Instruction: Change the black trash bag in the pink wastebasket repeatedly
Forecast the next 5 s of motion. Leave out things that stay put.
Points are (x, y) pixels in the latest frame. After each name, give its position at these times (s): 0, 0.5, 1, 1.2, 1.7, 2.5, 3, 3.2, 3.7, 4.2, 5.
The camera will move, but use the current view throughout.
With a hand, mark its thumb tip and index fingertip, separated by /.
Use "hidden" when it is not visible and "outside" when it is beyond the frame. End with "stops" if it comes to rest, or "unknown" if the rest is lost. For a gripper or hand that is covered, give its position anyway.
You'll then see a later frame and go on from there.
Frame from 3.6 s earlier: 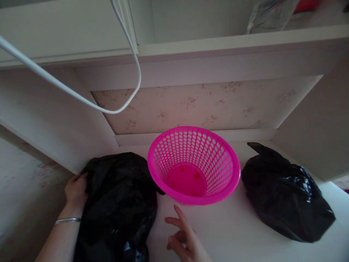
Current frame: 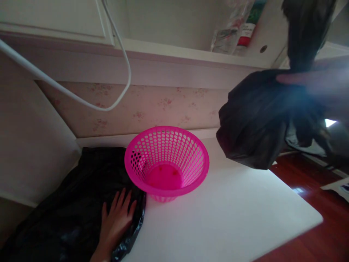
filled black trash bag: hidden hidden hidden (165, 150) (163, 165) (164, 166) (167, 163) (164, 167) (164, 163) (172, 154) (172, 164)
left hand: (132, 204)/(130, 193) (132, 204)/(131, 193) (132, 205)/(132, 194) (131, 205)/(132, 194) (121, 199)/(122, 194) (161, 157)/(163, 153) (144, 155)/(148, 161) (150, 156)/(150, 153) (136, 157)/(133, 162) (151, 192)/(167, 191) (126, 207)/(127, 214)

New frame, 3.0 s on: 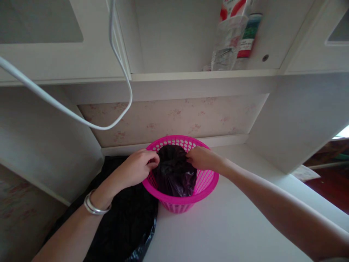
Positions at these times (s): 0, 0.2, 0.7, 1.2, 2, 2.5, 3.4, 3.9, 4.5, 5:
filled black trash bag: (175, 171) (172, 175) (172, 171) (174, 163) (178, 172) (183, 187) (183, 180) (182, 182) stops
left hand: (154, 163)/(158, 169) (160, 164)/(160, 162) (147, 165)/(145, 169) (158, 196)/(171, 194) (139, 209)/(139, 216) (145, 213)/(154, 200) (141, 191)/(137, 179) (149, 199)/(137, 178) (152, 199)/(148, 187) (145, 206)/(142, 186)
right hand: (189, 160)/(188, 162) (181, 168)/(172, 156) (197, 150)/(195, 153) (201, 174)/(190, 177) (224, 165)/(218, 170) (232, 204)/(238, 220) (228, 169)/(238, 165) (217, 171)/(226, 158) (212, 186)/(216, 182) (225, 183)/(228, 172)

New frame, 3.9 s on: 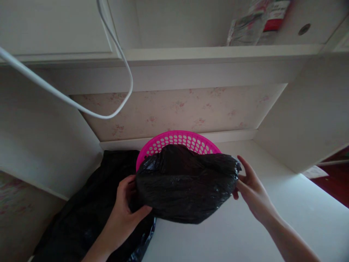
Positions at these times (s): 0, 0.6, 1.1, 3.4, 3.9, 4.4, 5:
left hand: (147, 202)/(134, 178) (151, 201)/(146, 187) (143, 208)/(141, 185) (150, 184)/(149, 180) (136, 173)/(135, 168) (170, 202)/(152, 171) (152, 206)/(155, 203)
right hand: (225, 173)/(234, 157) (218, 189)/(222, 184) (232, 186)/(235, 173) (214, 153)/(211, 151) (218, 156)/(215, 155) (200, 200)/(199, 183) (220, 202)/(217, 206)

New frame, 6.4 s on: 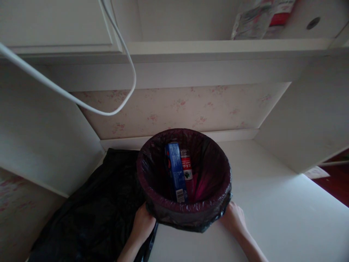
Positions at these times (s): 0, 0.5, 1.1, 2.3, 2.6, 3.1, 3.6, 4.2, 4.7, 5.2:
filled black trash bag: (184, 180) (184, 180) (183, 177) (182, 180) (182, 178) (181, 176) (185, 174) (188, 173) stops
left hand: (156, 208)/(160, 205) (158, 207)/(160, 207) (141, 197)/(143, 194) (132, 210)/(130, 216) (134, 200)/(130, 206) (128, 197)/(116, 215) (127, 192)/(124, 192) (137, 180)/(135, 170) (144, 180)/(147, 193) (139, 186)/(136, 175)
right hand: (220, 206)/(217, 208) (218, 204)/(217, 208) (225, 185)/(214, 186) (247, 206)/(240, 184) (239, 198)/(242, 176) (234, 190)/(228, 171) (234, 183)/(232, 174) (244, 162)/(234, 163) (243, 160)/(236, 156) (234, 168)/(233, 150)

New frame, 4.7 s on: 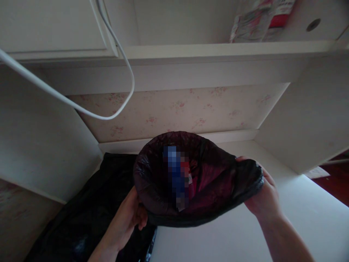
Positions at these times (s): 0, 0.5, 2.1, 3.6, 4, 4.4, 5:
filled black trash bag: (190, 179) (188, 179) (178, 187) (181, 162) (181, 154) (180, 155) (180, 162)
left hand: (143, 186)/(146, 199) (138, 193)/(135, 181) (141, 220)/(139, 219) (141, 149)/(148, 151) (143, 138)/(136, 122) (111, 138)/(104, 126) (118, 157)/(113, 147)
right hand: (244, 165)/(237, 161) (235, 173)/(233, 154) (238, 253)/(213, 220) (214, 135)/(204, 136) (208, 130)/(206, 119) (241, 124)/(245, 121) (239, 158)/(236, 151)

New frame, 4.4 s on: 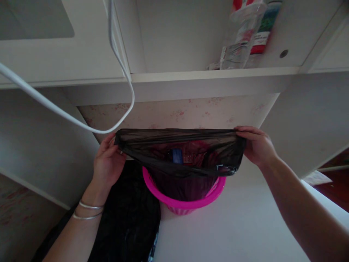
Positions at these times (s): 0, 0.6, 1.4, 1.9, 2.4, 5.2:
filled black trash bag: (181, 160) (181, 166) (183, 162) (184, 162) (184, 166) (219, 171)
left hand: (121, 144)/(115, 134) (126, 162)/(122, 153) (139, 173)/(140, 155) (149, 167)/(147, 156) (149, 165)/(148, 155) unknown
right hand: (235, 132)/(238, 129) (234, 162)/(232, 156) (239, 165)/(225, 148) (213, 160)/(211, 146) (212, 155)/(207, 146) (256, 77)/(231, 63)

